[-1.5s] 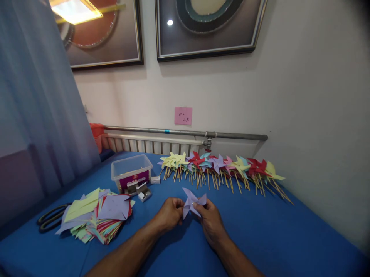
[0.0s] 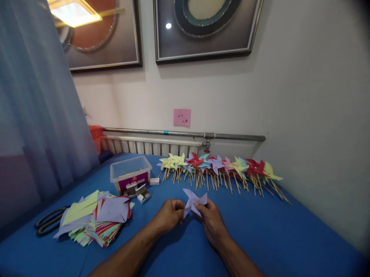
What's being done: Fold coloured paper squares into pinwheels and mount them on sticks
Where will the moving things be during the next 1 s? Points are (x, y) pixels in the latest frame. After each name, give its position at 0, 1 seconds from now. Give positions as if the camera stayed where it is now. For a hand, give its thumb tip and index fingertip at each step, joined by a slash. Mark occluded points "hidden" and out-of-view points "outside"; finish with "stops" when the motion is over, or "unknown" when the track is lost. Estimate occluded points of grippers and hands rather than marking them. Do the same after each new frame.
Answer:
purple pinwheel on a stick: (194, 202) (186, 192)
left hand: (185, 214)/(186, 214) (186, 208)/(180, 209)
right hand: (194, 201)/(195, 200) (200, 194)/(200, 196)

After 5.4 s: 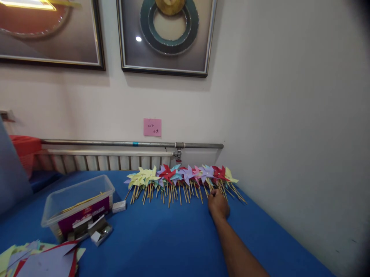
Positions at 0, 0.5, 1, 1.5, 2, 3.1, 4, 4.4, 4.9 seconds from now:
purple paper square: (49, 262) (49, 262) (49, 262) (49, 262) (44, 273) (137, 220) (161, 234) stops
right hand: (212, 194)/(209, 193) (193, 190)/(192, 191) unknown

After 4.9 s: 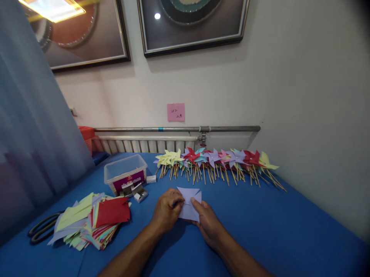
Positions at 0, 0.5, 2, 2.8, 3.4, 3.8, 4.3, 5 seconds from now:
purple paper square: (189, 203) (190, 202) (184, 206) (186, 211) stops
left hand: (180, 201)/(186, 203) (180, 198)/(181, 200) (185, 201)/(176, 205) stops
right hand: (189, 196)/(185, 198) (187, 199)/(186, 198) (183, 202)/(181, 202) (187, 198)/(188, 199) (184, 200)/(188, 195) (186, 199)/(188, 193) (185, 204)/(186, 202) (186, 200)/(186, 199)

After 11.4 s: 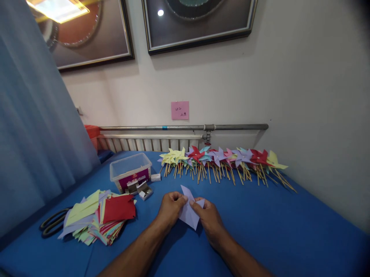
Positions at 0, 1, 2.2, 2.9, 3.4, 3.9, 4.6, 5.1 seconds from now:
purple paper square: (190, 208) (192, 207) (192, 207) (192, 208) (187, 203) (184, 199) (183, 199) (185, 202)
left hand: (189, 196)/(183, 202) (187, 193)/(180, 202) (191, 199)/(184, 204) (193, 201)/(185, 204) (187, 198)/(179, 200) (182, 194)/(176, 197) (182, 195)/(176, 198) (184, 197)/(178, 200)
right hand: (188, 199)/(191, 205) (192, 198)/(193, 202) (190, 199)/(194, 204) (189, 199)/(193, 205) (192, 195)/(191, 202) (191, 202)/(189, 193) (190, 201)/(188, 197) (191, 200)/(192, 207)

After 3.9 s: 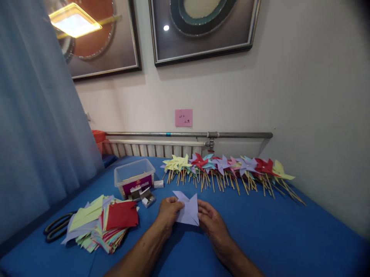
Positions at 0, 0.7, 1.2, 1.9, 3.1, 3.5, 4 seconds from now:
purple paper square: (187, 209) (187, 209) (189, 211) (192, 214) (195, 213) (195, 213) (191, 211)
left hand: (186, 203)/(179, 206) (186, 204)/(180, 207) (188, 206)/(181, 209) (193, 209)/(187, 211) (195, 209)/(189, 212) (196, 209)/(189, 212) (194, 206)/(184, 210)
right hand: (195, 212)/(192, 202) (194, 211)/(191, 206) (195, 210)/(196, 217) (195, 206)/(200, 195) stops

